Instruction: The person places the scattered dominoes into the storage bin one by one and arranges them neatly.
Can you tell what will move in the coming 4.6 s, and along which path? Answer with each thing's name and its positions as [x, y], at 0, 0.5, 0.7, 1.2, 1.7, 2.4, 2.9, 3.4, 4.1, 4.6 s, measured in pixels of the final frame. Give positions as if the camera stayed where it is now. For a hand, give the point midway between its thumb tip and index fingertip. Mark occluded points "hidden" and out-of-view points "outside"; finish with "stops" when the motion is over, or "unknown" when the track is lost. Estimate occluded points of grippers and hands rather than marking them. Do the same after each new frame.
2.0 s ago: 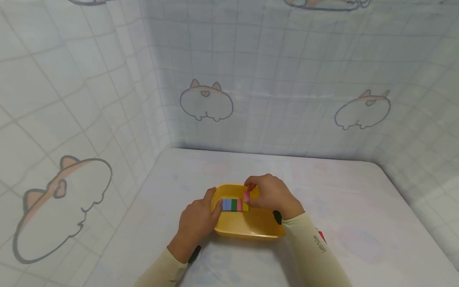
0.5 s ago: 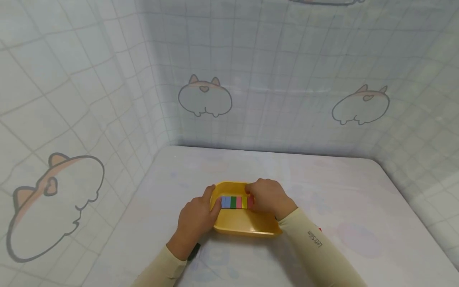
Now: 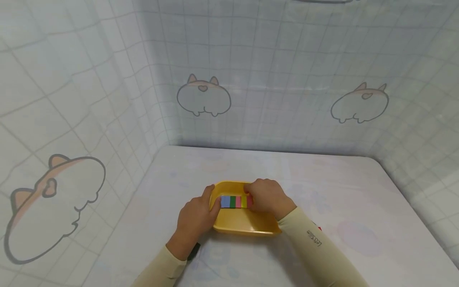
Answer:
right hand: [243, 201] [242, 200] [243, 199] [249, 198] [263, 197] [288, 204] [295, 215] [298, 220] [302, 222] [303, 225]

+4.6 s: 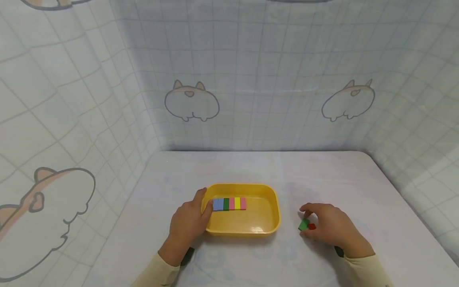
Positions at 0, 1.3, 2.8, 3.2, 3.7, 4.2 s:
green domino: [304, 224] [305, 227] [292, 209] [272, 189] [246, 178] [237, 180]
right hand: [295, 225] [297, 228] [285, 207] [266, 191] [243, 181] [234, 183]

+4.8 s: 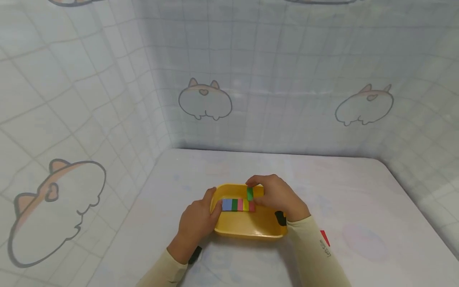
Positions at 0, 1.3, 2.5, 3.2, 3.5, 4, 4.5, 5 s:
green domino: [250, 194] [257, 207] [257, 209] [257, 208] stops
right hand: [244, 194] [249, 207] [249, 205] [250, 205] [249, 202] [250, 200] [258, 195] [289, 201]

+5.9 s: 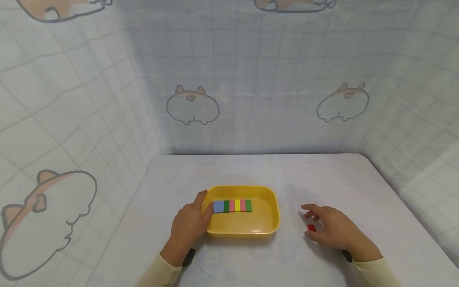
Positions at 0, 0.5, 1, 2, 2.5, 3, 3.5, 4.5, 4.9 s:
red domino: [312, 230] [312, 230] [312, 230] [311, 221] [310, 222] [309, 221] [307, 217] [272, 177] [258, 174]
right hand: [299, 223] [304, 230] [306, 227] [306, 223] [304, 223] [304, 222] [300, 217] [265, 181] [253, 178]

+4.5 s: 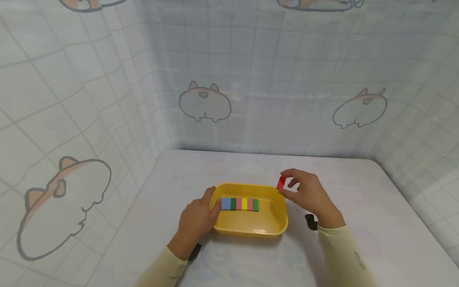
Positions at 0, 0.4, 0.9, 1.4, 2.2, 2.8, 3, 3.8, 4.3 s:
red domino: [281, 183] [268, 177] [260, 175] [252, 176] [247, 192] [253, 202] [257, 201] [261, 204] [261, 203]
right hand: [274, 185] [261, 181] [254, 179] [246, 179] [241, 194] [245, 202] [248, 202] [253, 202] [254, 202]

